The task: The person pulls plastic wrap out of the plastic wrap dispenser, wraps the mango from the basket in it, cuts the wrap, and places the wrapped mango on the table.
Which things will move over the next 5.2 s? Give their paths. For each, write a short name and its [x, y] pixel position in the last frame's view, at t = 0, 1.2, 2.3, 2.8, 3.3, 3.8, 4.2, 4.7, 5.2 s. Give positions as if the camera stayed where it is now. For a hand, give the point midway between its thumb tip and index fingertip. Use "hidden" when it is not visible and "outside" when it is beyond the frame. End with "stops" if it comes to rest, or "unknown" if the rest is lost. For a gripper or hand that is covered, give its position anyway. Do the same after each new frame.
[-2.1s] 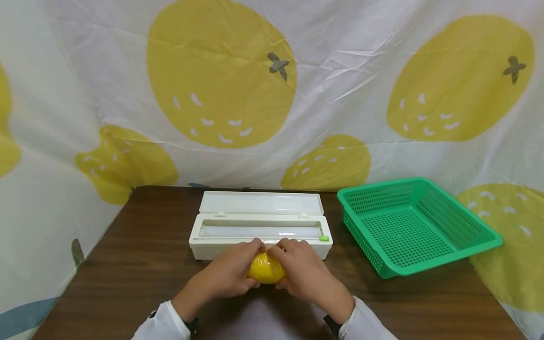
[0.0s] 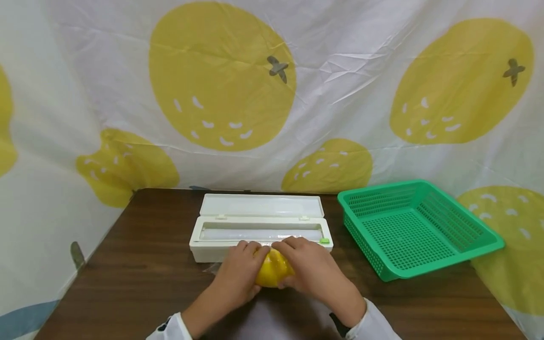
right hand: [271, 259] [274, 265] [274, 265] [273, 267] [272, 268] [268, 265] [269, 272] [271, 269] [269, 266]

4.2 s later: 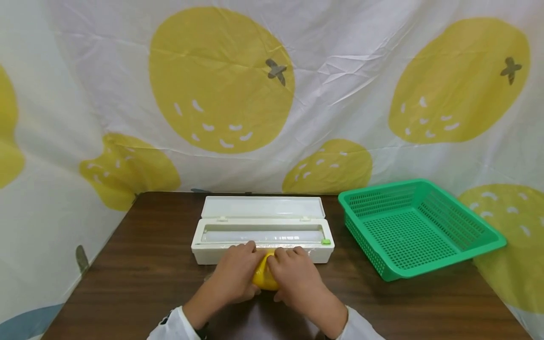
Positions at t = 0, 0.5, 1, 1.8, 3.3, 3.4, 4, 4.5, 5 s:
right hand: [271, 273] [273, 270] [271, 267] [272, 266] [268, 261] [267, 261] [273, 264] [273, 260] [273, 258]

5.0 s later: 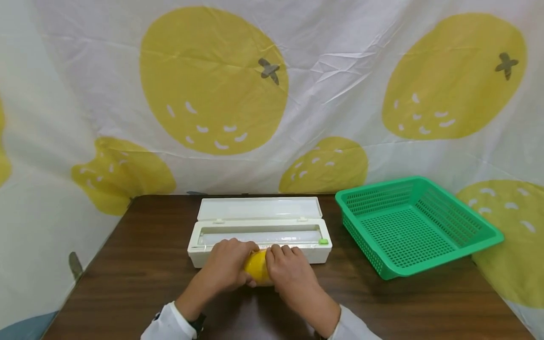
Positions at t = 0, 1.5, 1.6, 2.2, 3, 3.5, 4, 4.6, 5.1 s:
left hand: [254, 261] [255, 264] [254, 264] [255, 267] [257, 268] stops
right hand: [271, 260] [269, 263] [269, 265] [268, 267] stops

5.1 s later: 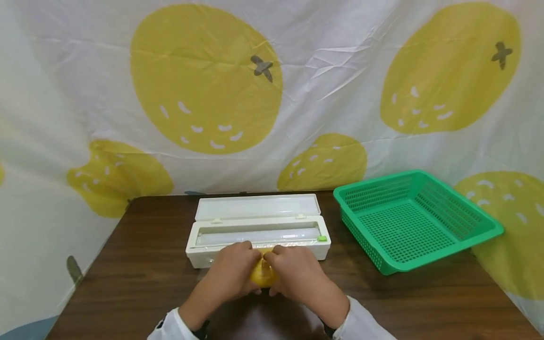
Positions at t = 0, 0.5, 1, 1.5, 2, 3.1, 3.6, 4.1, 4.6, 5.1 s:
left hand: [255, 271] [255, 269] [258, 264] [258, 265] [253, 256] [253, 261] [255, 260] [254, 261] [255, 265] [258, 270]

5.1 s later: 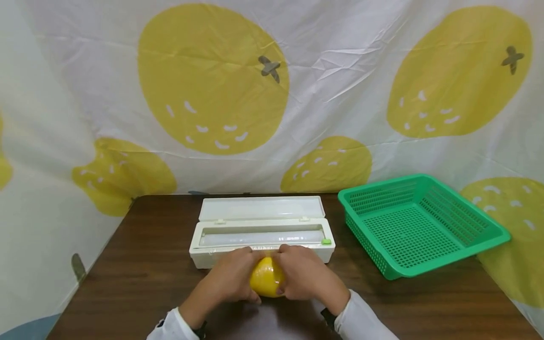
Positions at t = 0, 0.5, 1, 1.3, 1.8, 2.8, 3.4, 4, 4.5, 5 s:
sheet of clear plastic wrap: [267, 268] [270, 270] [266, 268] [263, 268] [261, 265] [264, 266] [261, 267] [261, 277] [266, 279] [273, 288]
left hand: [261, 271] [256, 263] [256, 270] [256, 271] [259, 266] [258, 272] [258, 269] [256, 270] [278, 260] [324, 235]
right hand: [271, 268] [272, 268] [272, 269] [271, 272] [272, 270] [273, 270] [271, 269] [298, 237] [306, 240] [310, 232]

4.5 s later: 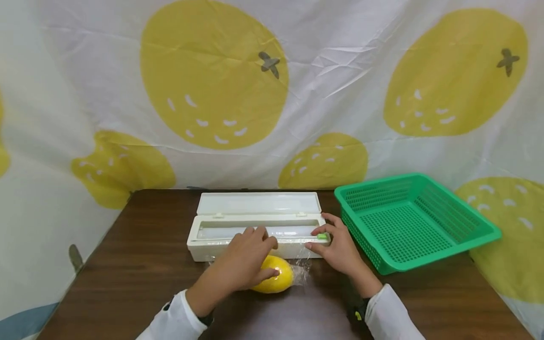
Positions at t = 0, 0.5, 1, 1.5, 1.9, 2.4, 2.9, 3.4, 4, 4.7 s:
yellow mango: [266, 275] [265, 276] [265, 276] [265, 276] [265, 276] [265, 276] [265, 276] [261, 272] [264, 272] [280, 267]
sheet of clear plastic wrap: [266, 267] [273, 275] [273, 275] [273, 275] [273, 275] [273, 275] [273, 275] [255, 274] [256, 271] [268, 277]
left hand: [275, 254] [320, 230] [315, 235] [312, 235] [287, 234] [256, 235] [197, 237] [250, 251] [257, 265] [273, 259]
right hand: [303, 236] [306, 228] [306, 232] [306, 232] [304, 236] [305, 236] [305, 235] [303, 235] [308, 235] [277, 253]

